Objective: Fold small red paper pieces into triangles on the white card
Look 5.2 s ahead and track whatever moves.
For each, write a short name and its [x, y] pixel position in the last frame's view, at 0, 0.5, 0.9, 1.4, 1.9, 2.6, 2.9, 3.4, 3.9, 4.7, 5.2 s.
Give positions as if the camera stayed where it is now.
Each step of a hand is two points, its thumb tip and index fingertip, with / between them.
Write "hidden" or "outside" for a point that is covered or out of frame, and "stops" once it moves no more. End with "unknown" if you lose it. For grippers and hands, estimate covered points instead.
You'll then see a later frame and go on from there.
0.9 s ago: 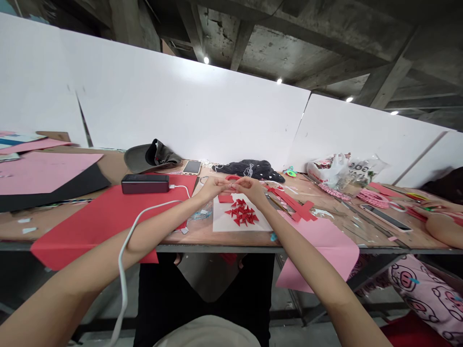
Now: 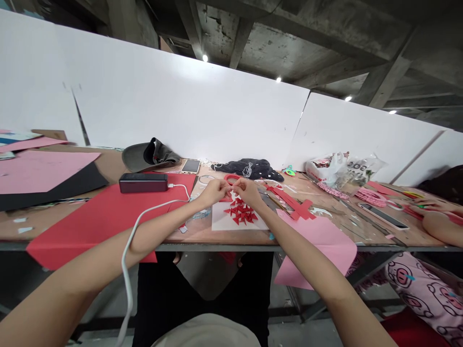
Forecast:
small red paper piece: hidden hidden hidden [223, 194] [230, 181] [231, 179] [231, 181] [230, 183] [231, 186] [229, 182] [229, 181]
left hand: [234, 188]/[231, 194] [235, 189]/[229, 194] [225, 201]/[224, 199] [227, 198]/[220, 201] [230, 178]/[229, 184] [232, 184]/[231, 187] [232, 187]/[234, 188] [233, 186]/[229, 192] [231, 187]/[230, 193] [232, 187]/[233, 188] [232, 186]/[231, 182]
right hand: [233, 186]/[234, 191] [232, 187]/[236, 191] [241, 177]/[241, 188] [238, 181]/[237, 192] [234, 186]/[235, 183] [233, 185]/[233, 185] [232, 188]/[231, 187] [232, 188]/[232, 187] [233, 189]/[232, 190] [233, 186]/[231, 185] [235, 184]/[229, 184]

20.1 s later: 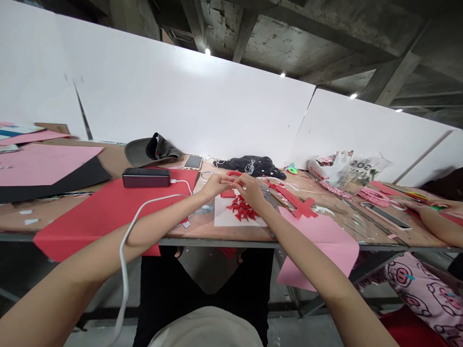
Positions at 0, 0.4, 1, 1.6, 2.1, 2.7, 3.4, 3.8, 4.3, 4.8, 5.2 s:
left hand: [238, 186]/[239, 182] [232, 176]/[236, 175] [236, 182]/[238, 179] [236, 179]/[237, 179] [235, 179]/[237, 180] [238, 181]/[238, 180] [237, 179]/[239, 176] [234, 177]/[236, 175] [237, 181]/[238, 179] stops
right hand: [235, 183]/[235, 188] [238, 180]/[231, 177] [240, 179]/[235, 180] [237, 179]/[234, 175] [238, 182]/[235, 184] [236, 181]/[238, 181] [237, 181]/[238, 180] [239, 181]/[239, 178] [236, 183]/[238, 181] stops

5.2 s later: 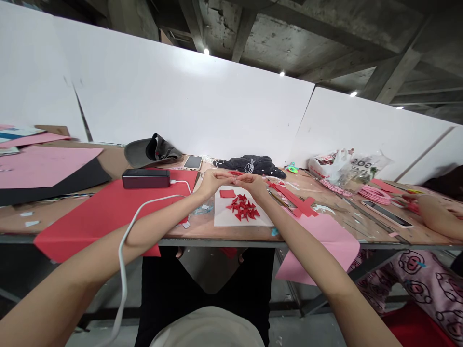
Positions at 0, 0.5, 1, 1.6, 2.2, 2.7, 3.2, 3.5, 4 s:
small red paper piece: hidden hidden hidden hidden [228, 194] [228, 192] [230, 186] stops
left hand: [237, 180]/[237, 178] [235, 180]/[234, 175] [235, 181]/[236, 176] [234, 184]/[236, 179] [229, 200]/[229, 198] [229, 196]/[227, 201] [233, 182]/[231, 186] stops
right hand: [236, 182]/[238, 181] [236, 184]/[237, 184] [235, 183]/[237, 181] [238, 188]/[237, 184] [240, 188]/[238, 190] [233, 195]/[232, 197] [235, 186]/[232, 187] stops

